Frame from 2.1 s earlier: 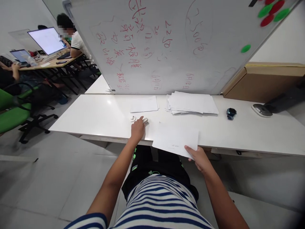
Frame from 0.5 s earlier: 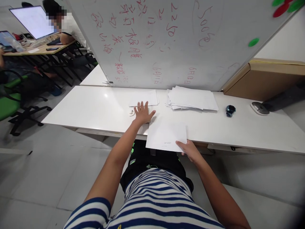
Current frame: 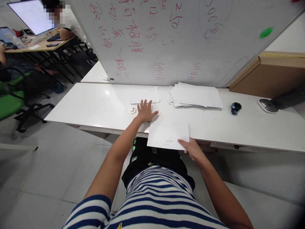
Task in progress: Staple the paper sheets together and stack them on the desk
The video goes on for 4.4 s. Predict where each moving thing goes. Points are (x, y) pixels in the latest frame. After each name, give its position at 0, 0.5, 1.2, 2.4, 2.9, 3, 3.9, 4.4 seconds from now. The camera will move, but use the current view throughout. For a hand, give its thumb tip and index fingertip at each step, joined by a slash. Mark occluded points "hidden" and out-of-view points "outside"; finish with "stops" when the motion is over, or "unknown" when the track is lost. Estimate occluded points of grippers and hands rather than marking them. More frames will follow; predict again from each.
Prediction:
set of white paper sheets with small print: (169, 135) (169, 134) (168, 134) hidden (174, 110) (165, 103) (145, 95) (145, 95)
left hand: (158, 112)/(151, 101) (158, 114)/(152, 102) (159, 114)/(157, 106) (143, 122)/(141, 118) (140, 122)/(140, 118) (140, 122)/(141, 118) (139, 122)/(140, 119) (140, 120)/(140, 117)

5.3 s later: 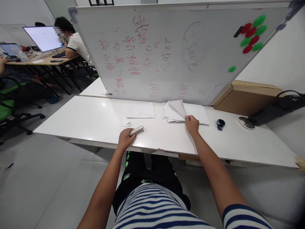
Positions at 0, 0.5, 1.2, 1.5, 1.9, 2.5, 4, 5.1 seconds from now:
set of white paper sheets: (179, 109) (183, 106) (159, 146) (159, 147) (160, 155) (160, 154) (161, 152) (163, 139)
left hand: (135, 133)/(135, 131) (136, 134)/(135, 130) (155, 157)/(161, 154) (152, 155)/(154, 155) (149, 151)/(148, 158) (145, 149)/(146, 149) (158, 161)/(160, 155) (153, 140)/(153, 137)
right hand: (187, 117)/(185, 117) (188, 119)/(186, 119) (164, 161)/(162, 160) (184, 156)/(182, 152) (177, 156)/(171, 157) (173, 160)/(171, 159) (175, 156)/(171, 151) (173, 148)/(175, 147)

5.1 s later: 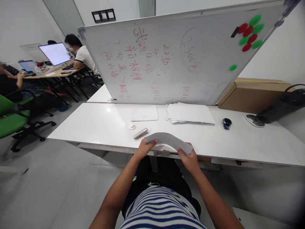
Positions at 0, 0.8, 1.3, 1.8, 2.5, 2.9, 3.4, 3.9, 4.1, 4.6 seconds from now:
small beige stapler: (141, 134) (141, 134) (145, 136) (146, 133) (147, 133) (148, 132) (148, 131) (148, 131) (148, 131) (146, 134)
set of white paper sheets: (168, 140) (175, 142) (167, 156) (165, 153) (164, 152) (165, 152) (165, 152) (165, 152) (164, 152) (174, 149)
left hand: (157, 141)/(158, 138) (148, 135)/(149, 130) (148, 132)/(149, 135) (150, 128)/(150, 126) (152, 128)/(152, 127) (153, 129)/(151, 127) (153, 130)/(151, 128) (155, 131)/(152, 127) (154, 129)/(152, 127) (151, 125)/(151, 126)
right hand: (178, 148)/(180, 147) (182, 152)/(181, 153) (177, 162)/(178, 165) (174, 159)/(174, 161) (174, 159)/(173, 160) (175, 159)/(174, 160) (174, 157)/(174, 160) (174, 158)/(174, 161) (174, 159)/(174, 161) (182, 158)/(183, 160)

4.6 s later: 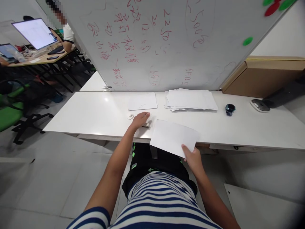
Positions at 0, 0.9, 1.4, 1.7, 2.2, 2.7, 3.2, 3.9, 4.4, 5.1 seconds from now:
set of white paper sheets: (173, 137) (180, 134) (176, 129) (162, 100) (143, 101) stops
set of white paper sheets: hidden hidden hidden hidden hidden hidden (191, 100) (185, 99) (192, 93) (177, 125)
left hand: (149, 113)/(150, 115) (150, 115)/(150, 115) (151, 116)/(150, 115) (151, 117)/(150, 116) (152, 119)/(149, 118) (152, 119)/(149, 118) (152, 118)/(150, 118) (151, 118)/(149, 118) (150, 116)/(148, 117) (171, 125)/(174, 117)
right hand: (182, 145)/(182, 148) (189, 144)/(190, 148) (184, 136)/(186, 133) (170, 104)/(171, 103) (148, 99)/(152, 97) (155, 106)/(158, 99) (173, 108)/(176, 104) (181, 105)/(179, 105) (199, 101)/(198, 99) (175, 144)/(172, 135)

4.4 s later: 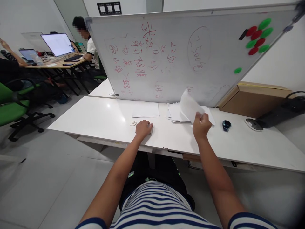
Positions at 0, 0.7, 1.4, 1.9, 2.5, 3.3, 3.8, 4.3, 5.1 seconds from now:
set of white paper sheets: (192, 107) (178, 134) (175, 150) (177, 154) (170, 147) (167, 152) (174, 142) (180, 136) (173, 134)
left hand: (152, 124)/(150, 125) (174, 133)/(176, 127) (165, 148)/(159, 137) (168, 149)/(166, 150) (153, 141)/(152, 142) (148, 151)/(147, 147) (158, 147)/(153, 138) (164, 137)/(164, 136) (165, 135)/(164, 136)
right hand: (198, 114)/(197, 113) (175, 152)/(173, 143) (184, 163)/(180, 162) (185, 161)/(182, 164) (186, 158)/(182, 160) (178, 157)/(176, 155) (189, 152)/(184, 148) (191, 143)/(189, 140) (181, 139)/(180, 139)

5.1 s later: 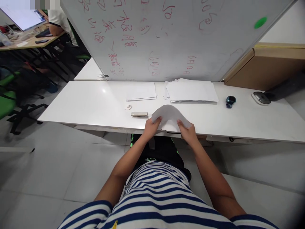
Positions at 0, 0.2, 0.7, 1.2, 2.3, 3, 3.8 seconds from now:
set of white paper sheets: (170, 115) (171, 116) (174, 126) (164, 129) stops
left hand: (161, 118)/(161, 118) (161, 118)/(161, 119) (155, 122)/(155, 115) (141, 116)/(140, 110) (150, 103)/(147, 101) stops
right hand: (180, 120)/(178, 119) (180, 121)/(178, 120) (183, 133)/(183, 133) (174, 134)/(174, 134) (171, 136)/(172, 136) stops

